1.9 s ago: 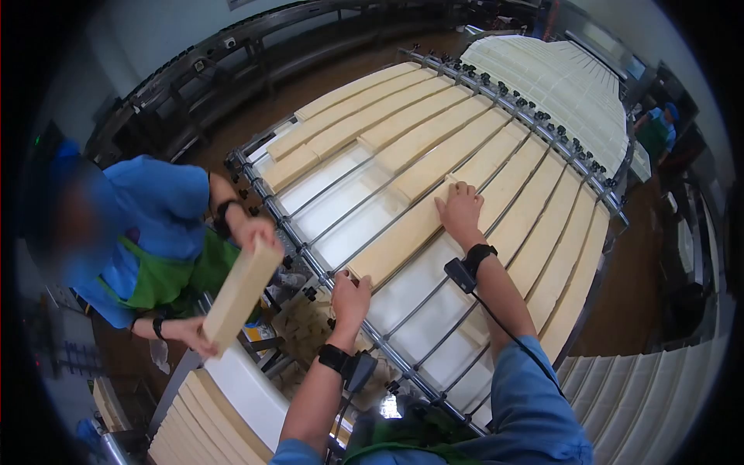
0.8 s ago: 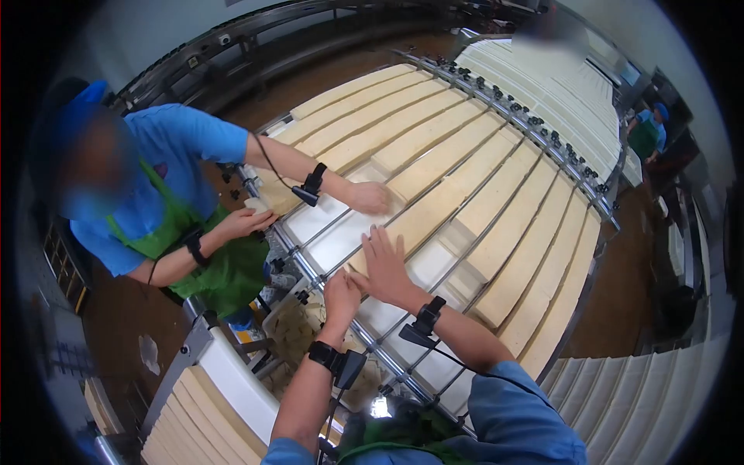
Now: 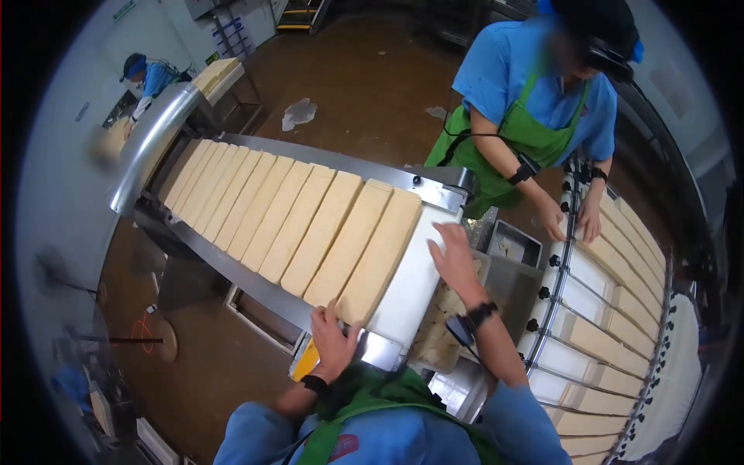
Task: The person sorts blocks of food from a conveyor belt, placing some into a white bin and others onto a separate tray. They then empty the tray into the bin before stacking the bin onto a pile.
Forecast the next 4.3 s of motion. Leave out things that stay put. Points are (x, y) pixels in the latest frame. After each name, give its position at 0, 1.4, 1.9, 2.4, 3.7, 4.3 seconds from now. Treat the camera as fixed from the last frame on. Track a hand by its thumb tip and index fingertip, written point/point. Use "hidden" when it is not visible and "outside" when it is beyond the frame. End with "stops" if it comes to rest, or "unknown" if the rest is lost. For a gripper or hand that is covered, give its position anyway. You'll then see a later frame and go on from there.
long beige food block: (381, 256) (459, 281) (577, 369) (576, 369) hidden hidden
long beige food block: hidden hidden hidden (457, 324) (362, 249) (349, 244)
left hand: (356, 321)/(330, 297) (401, 325)/(394, 290) (539, 363)/(568, 344) (545, 369)/(572, 346) (338, 309)/(315, 288) (359, 308)/(329, 285)
right hand: (431, 243)/(435, 225) (472, 250)/(492, 238) (597, 367)/(602, 373) (592, 358)/(597, 368) (424, 249)/(432, 225) (379, 203)/(392, 190)

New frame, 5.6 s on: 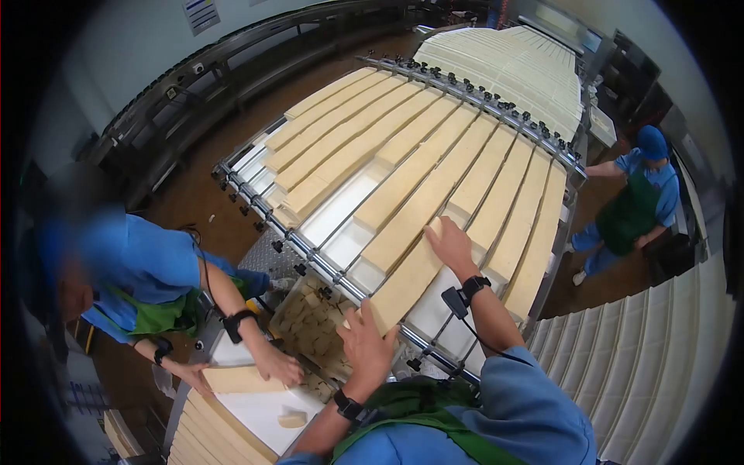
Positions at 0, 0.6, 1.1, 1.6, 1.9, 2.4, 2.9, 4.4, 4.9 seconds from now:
long beige food block: (407, 282) (414, 270) (419, 260) (429, 253) stops
long beige food block: hidden (233, 425) (233, 425) (233, 425) (234, 421) (247, 414) (254, 386) (449, 291) (453, 284)
left hand: (394, 330)/(367, 302) (379, 307)/(354, 287) (373, 314)/(358, 292) (270, 427)/(251, 428) (273, 449)/(258, 461) (272, 442)/(255, 454) (283, 429)/(253, 432) (427, 332)/(413, 308) (403, 348)/(408, 317)
right hand: (425, 228)/(440, 219) (429, 230)/(447, 210) (388, 307)/(386, 275) (337, 317)/(319, 287) (220, 407)/(204, 398) (206, 392)/(196, 375) (230, 364)/(234, 346) (457, 267)/(472, 249) (423, 337)/(414, 317)

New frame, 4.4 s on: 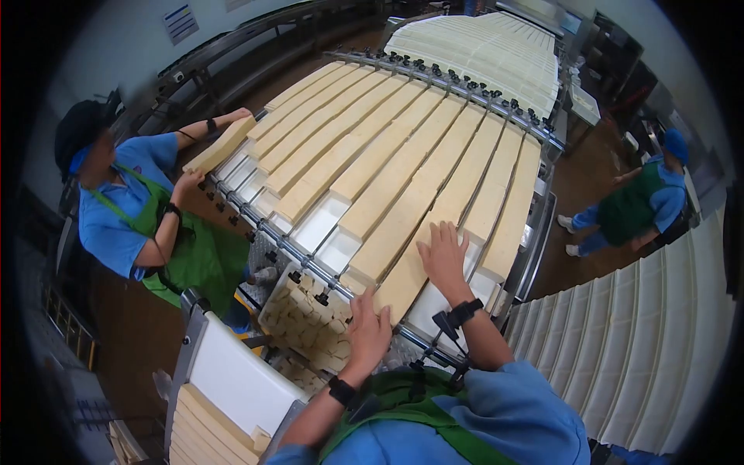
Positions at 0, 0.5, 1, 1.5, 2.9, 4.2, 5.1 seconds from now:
long beige food block: (413, 270) (412, 262) (411, 265) (415, 261) (416, 256) stops
long beige food block: (217, 418) (217, 418) (217, 418) (217, 418) (217, 418) (217, 418) (203, 423)
small beige food offcut: (355, 281) (355, 281) (355, 281) (359, 280) (362, 275) (288, 399) hidden
left hand: (387, 310)/(371, 286) (365, 328)/(366, 295) (319, 318)/(312, 300) (364, 290)/(358, 283) (354, 295)/(368, 279) (282, 403)/(281, 392) (272, 428)/(252, 441)
right hand: (419, 245)/(434, 225) (386, 317)/(373, 295) (382, 320)/(375, 316) (382, 320)/(377, 316) (382, 313)/(378, 308) (383, 306)/(377, 306) (246, 370)/(230, 358)

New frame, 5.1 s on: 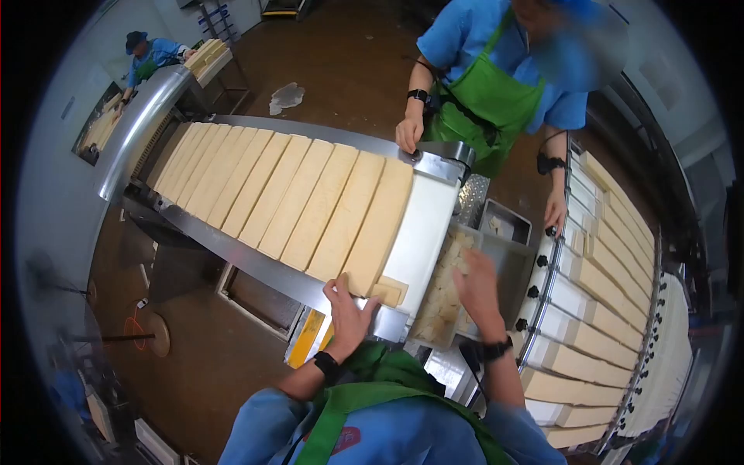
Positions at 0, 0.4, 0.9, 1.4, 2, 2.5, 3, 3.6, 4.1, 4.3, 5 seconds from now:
long beige food block: (379, 227) (377, 224) (383, 221) (409, 238) (506, 263) (557, 421) (553, 426) (560, 416) hidden hidden hidden
long beige food block: hidden hidden hidden hidden hidden hidden (365, 222) (365, 222) (370, 221) (370, 222) (406, 231)
left hand: (374, 298)/(344, 274) (377, 288)/(345, 266) (387, 284)/(358, 261) (396, 289)/(370, 259) (433, 295)/(432, 262) (503, 417)/(536, 396) (518, 422)/(538, 399) (519, 381)/(537, 363) (354, 289)/(326, 270) (363, 288)/(334, 265) (382, 281)/(360, 253)
right hand: (456, 270)/(465, 249) (392, 182)/(402, 164) (398, 190)/(408, 172) (438, 195)/(448, 182) (529, 238)/(549, 234) (569, 421)/(572, 423) (564, 417)/(566, 422) (510, 411)/(539, 403) (429, 236)/(437, 213) (390, 185)/(396, 167) (429, 186)/(443, 184)

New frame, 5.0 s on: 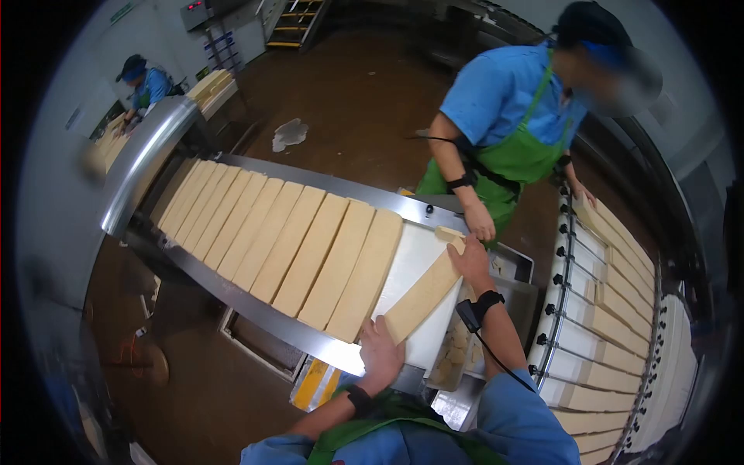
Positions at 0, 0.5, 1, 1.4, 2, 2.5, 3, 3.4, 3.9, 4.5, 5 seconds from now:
long beige food block: (424, 293) (478, 324) outside outside outside outside hidden hidden hidden hidden hidden
long beige food block: (366, 276) (366, 276) (366, 276) (366, 276) (366, 276) (366, 276) (400, 289) (409, 290) (434, 298) (576, 339) (580, 340)
left hand: (402, 342)/(381, 316) (423, 354)/(419, 320) (515, 462)/(547, 445) outside/(514, 458) outside/(519, 457) (465, 369)/(468, 346) (397, 351)/(369, 331) (405, 350)/(380, 326) (418, 347)/(391, 317) (542, 346)/(565, 321) (574, 336)/(579, 314)
right hand: (446, 246)/(458, 242) (505, 296)/(520, 293) outside (559, 464)/outside outside/(531, 464) (526, 403)/(546, 383) (414, 245)/(424, 227) (422, 244)/(437, 231) (460, 260)/(476, 248) (608, 338)/(616, 340) (593, 347)/(605, 346)

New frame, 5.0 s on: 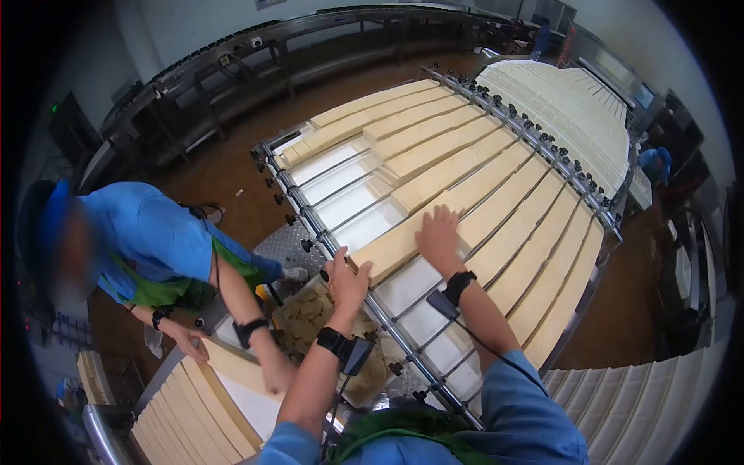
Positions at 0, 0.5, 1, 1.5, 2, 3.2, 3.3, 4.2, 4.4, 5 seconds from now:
long beige food block: (395, 246) (414, 234) stops
long beige food block: (221, 407) (221, 407) (214, 407) (223, 403) (240, 385) (414, 279) (419, 271) (413, 283) (414, 283) (420, 278)
small beige food offcut: hidden hidden hidden hidden hidden (367, 273) (361, 287) (304, 415) hidden hidden
left hand: (368, 267)/(346, 248) (328, 301)/(314, 288) (260, 443)/(237, 451) (258, 434)/(234, 440) (269, 422)/(235, 419) (377, 299)/(356, 275) (370, 304)/(352, 281) (298, 422)/(300, 416) (289, 428)/(290, 422) (303, 434)/(306, 430)
right hand: (416, 232)/(428, 215) (369, 272)/(367, 245) (215, 374)/(204, 360) (200, 369)/(197, 351) (226, 349)/(231, 327) (417, 273)/(433, 249) (389, 303)/(397, 270) (372, 311)/(367, 303) stops

